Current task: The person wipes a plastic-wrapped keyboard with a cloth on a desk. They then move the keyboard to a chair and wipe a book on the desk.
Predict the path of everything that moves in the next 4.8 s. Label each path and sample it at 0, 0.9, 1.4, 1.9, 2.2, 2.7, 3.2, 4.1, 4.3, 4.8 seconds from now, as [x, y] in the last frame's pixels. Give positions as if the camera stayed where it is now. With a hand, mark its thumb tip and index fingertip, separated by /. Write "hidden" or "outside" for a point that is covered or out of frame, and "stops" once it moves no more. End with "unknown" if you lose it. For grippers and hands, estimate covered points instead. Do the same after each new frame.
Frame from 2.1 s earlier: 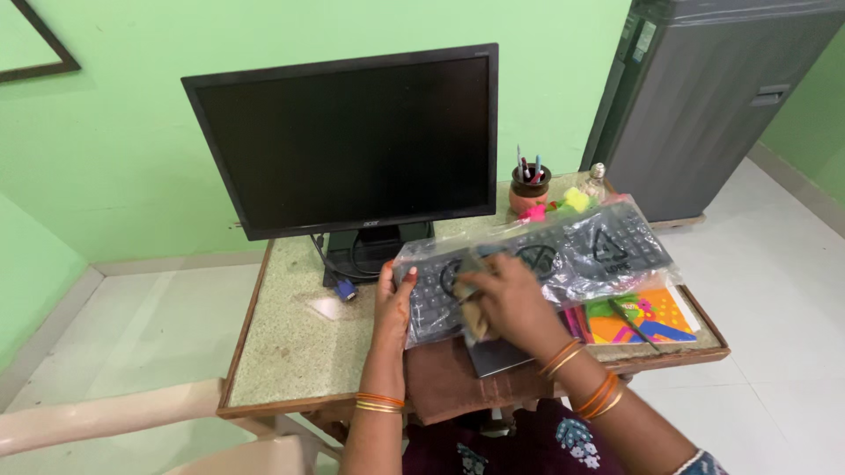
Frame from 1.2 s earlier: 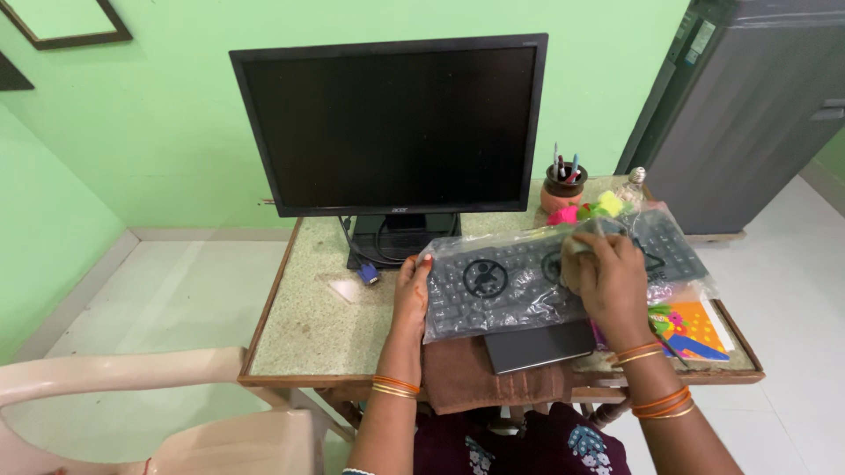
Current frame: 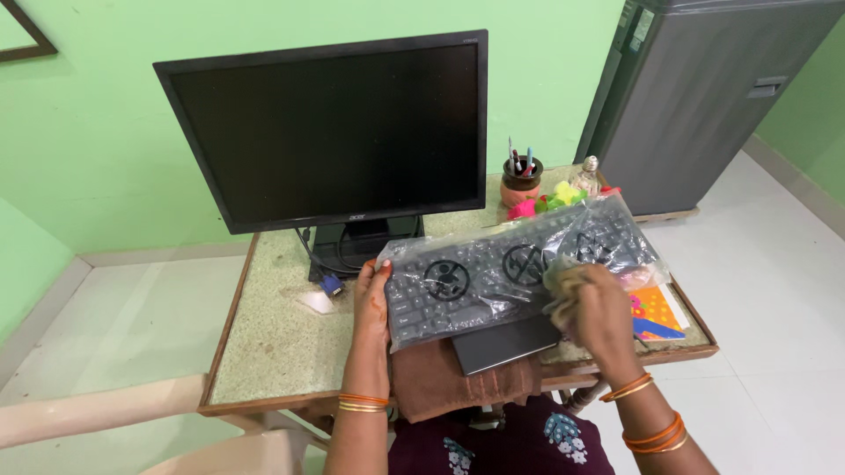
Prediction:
plastic-wrapped black keyboard: [523, 270] [516, 288] [570, 173] [629, 189] [553, 231] [519, 268] [511, 276] [521, 272] [514, 277] [516, 278]
brown-grey wiping cloth: [562, 288] [588, 323] [624, 273] [643, 277] [581, 289] [588, 332] [582, 254] [472, 255] [538, 231] [607, 220]
left hand: [386, 263]/[390, 262] [392, 284]/[425, 270] [372, 270]/[416, 250] [413, 313]/[436, 263] [401, 278]/[420, 261] [390, 262]/[404, 255] [384, 261]/[403, 264] [388, 268]/[402, 269] stops
right hand: [587, 285]/[572, 279] [520, 333]/[510, 294] [639, 235]/[645, 226] [682, 240]/[674, 236] [607, 247]/[596, 247] [586, 284]/[565, 303] [602, 228]/[595, 214] [473, 269]/[473, 235] [541, 234]/[536, 203] [593, 225]/[615, 204]

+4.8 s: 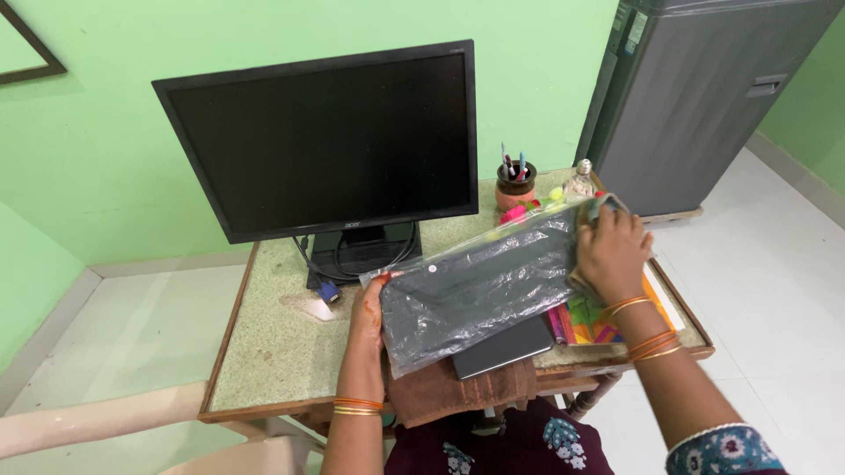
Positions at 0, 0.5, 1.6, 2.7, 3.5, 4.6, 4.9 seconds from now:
plastic-wrapped black keyboard: [507, 281] [513, 277] [504, 282] [504, 273] [504, 282] [501, 271] [508, 263]
brown-grey wiping cloth: [597, 222] [439, 259] [589, 256] [431, 271] [506, 255] [580, 225] [631, 223]
left hand: [384, 272]/[400, 273] [381, 273]/[395, 276] [383, 272]/[399, 276] [373, 271]/[397, 276] [372, 270]/[399, 276] [392, 273]/[389, 261] [396, 259]/[388, 242]
right hand: [583, 227]/[605, 206] [435, 283]/[433, 256] [594, 279]/[591, 231] [425, 305]/[432, 265] [497, 288]/[513, 247] [567, 249]/[578, 219] [623, 240]/[650, 211]

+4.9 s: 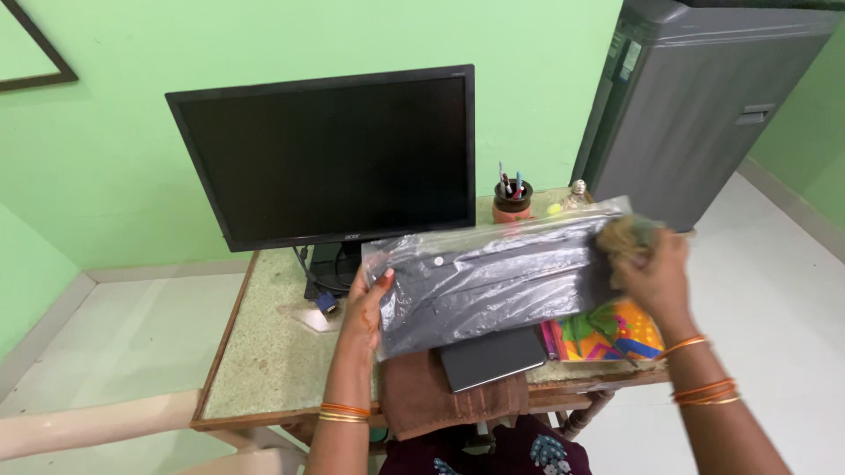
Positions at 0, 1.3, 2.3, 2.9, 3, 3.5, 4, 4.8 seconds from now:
plastic-wrapped black keyboard: [504, 277] [527, 305] [529, 310] [528, 314] stops
brown-grey wiping cloth: [625, 241] [701, 258] [505, 265] [518, 284] [573, 280] [536, 243] [628, 259] [570, 279]
left hand: [394, 270]/[387, 253] [459, 366]/[463, 310] [435, 353]/[390, 294] [438, 367]/[389, 293] [439, 367]/[391, 293] [539, 347]/[516, 280] [539, 344]/[523, 283] [466, 334]/[416, 282]
right hand: [617, 257]/[642, 229] [698, 290]/[705, 258] [507, 283]/[491, 264] [528, 308]/[522, 285] [578, 303]/[577, 278] [531, 267]/[531, 247] [617, 283]/[632, 259] [569, 307]/[574, 280]

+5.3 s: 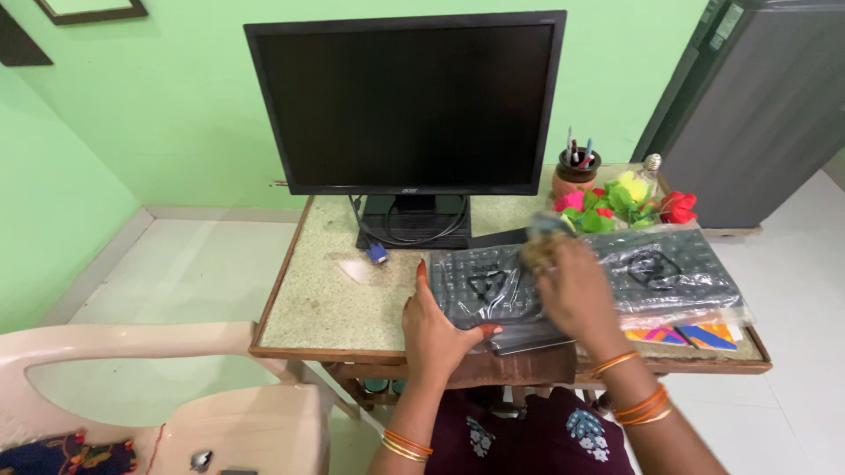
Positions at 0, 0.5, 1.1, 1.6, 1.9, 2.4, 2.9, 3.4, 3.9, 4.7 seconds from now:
brown-grey wiping cloth: [545, 244] [461, 246] [632, 260] [674, 271] [671, 228] [682, 238] [714, 246] [594, 233] [700, 270] [578, 239]
left hand: [500, 332]/[416, 266] [497, 326]/[416, 264] [505, 336]/[442, 262] [608, 315]/[592, 252] [606, 314]/[592, 255] [736, 419]/[742, 338] [644, 302]/[612, 236] [608, 319]/[583, 262] [571, 264]/[543, 218] [551, 265]/[525, 235]
right hand: [540, 269]/[550, 245] [466, 270]/[456, 249] [628, 289]/[635, 260] [677, 301]/[684, 272] [655, 256]/[661, 232] [665, 265]/[699, 236] [702, 279]/[722, 254] [584, 262]/[594, 229] [684, 296]/[706, 261] [563, 263]/[583, 230]

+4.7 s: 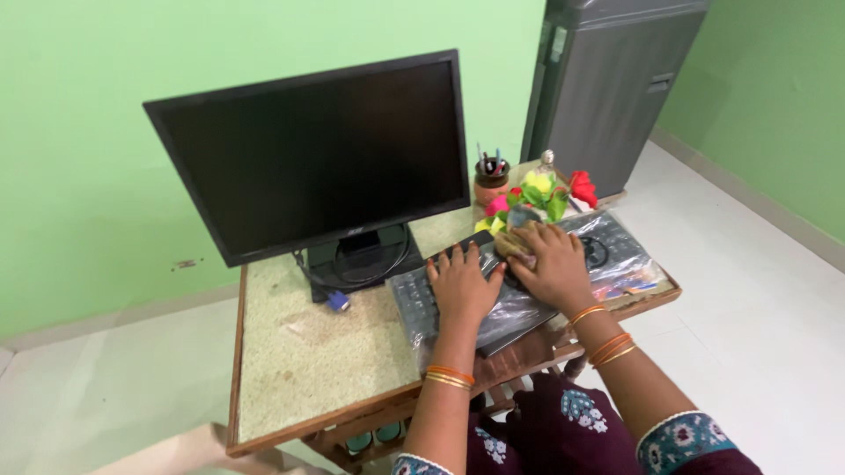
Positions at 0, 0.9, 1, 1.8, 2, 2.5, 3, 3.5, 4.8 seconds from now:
plastic-wrapped black keyboard: [523, 277] [536, 272] [533, 274] [525, 265] [529, 268] [532, 271] [534, 275] [540, 271] [526, 264]
brown-grey wiping cloth: [518, 235] [517, 235] [519, 238] [440, 268] [508, 245] [567, 229] [424, 292] [466, 275] [499, 271]
left hand: [502, 264]/[471, 243] [430, 287]/[390, 274] [421, 295]/[391, 283] [424, 294]/[406, 270] [428, 294]/[407, 272] [429, 301]/[406, 273] [439, 313]/[386, 271] [431, 304]/[390, 269] [417, 304]/[407, 277]
right hand: [512, 260]/[520, 226] [516, 258]/[526, 228] [519, 257]/[528, 226] [452, 289]/[448, 255] [521, 271]/[518, 238] [556, 251]/[571, 225] [448, 296]/[438, 283] [475, 292]/[463, 258] [513, 294]/[504, 260]

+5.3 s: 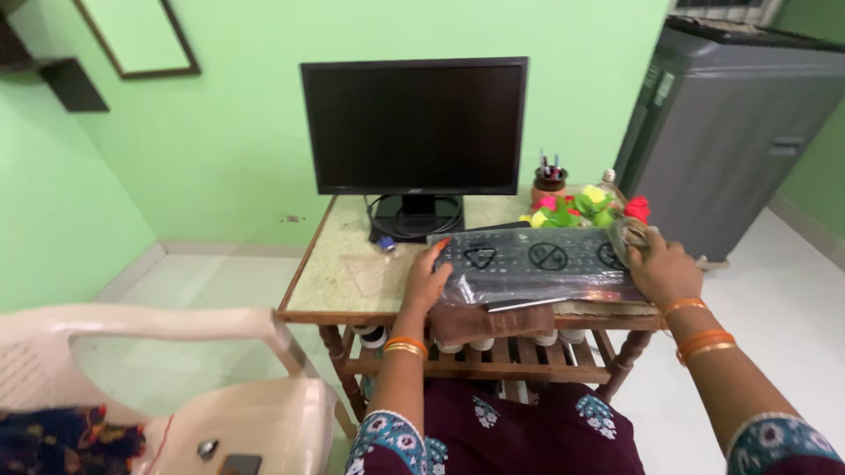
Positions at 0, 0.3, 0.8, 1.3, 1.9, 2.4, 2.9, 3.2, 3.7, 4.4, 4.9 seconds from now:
plastic-wrapped black keyboard: [544, 263] [555, 263] [557, 263] [553, 260] [553, 266] [549, 262] [550, 249] [551, 244] [509, 234] [495, 259] [441, 250]
brown-grey wiping cloth: [630, 237] [559, 238] [441, 244] [502, 248] [513, 243] [671, 255] [690, 226] [695, 207] [594, 256] [561, 272] [561, 272]
left hand: [449, 264]/[445, 239] [451, 266]/[441, 239] [445, 262]/[430, 238] [446, 263]/[434, 236] [459, 272]/[451, 244] [493, 300]/[473, 257] [553, 299]/[545, 247] [528, 254]/[541, 230] [481, 240]/[489, 219] [486, 274]/[495, 252] [332, 315]/[289, 301]
right hand: [633, 249]/[647, 233] [557, 255]/[565, 222] [450, 257]/[448, 238] [533, 222]/[543, 205] [511, 262]/[514, 234] [655, 262]/[682, 254] [671, 235]/[675, 232] [678, 217]/[675, 213] [597, 228]/[611, 220] [511, 247]/[502, 250] [458, 251]/[459, 240]

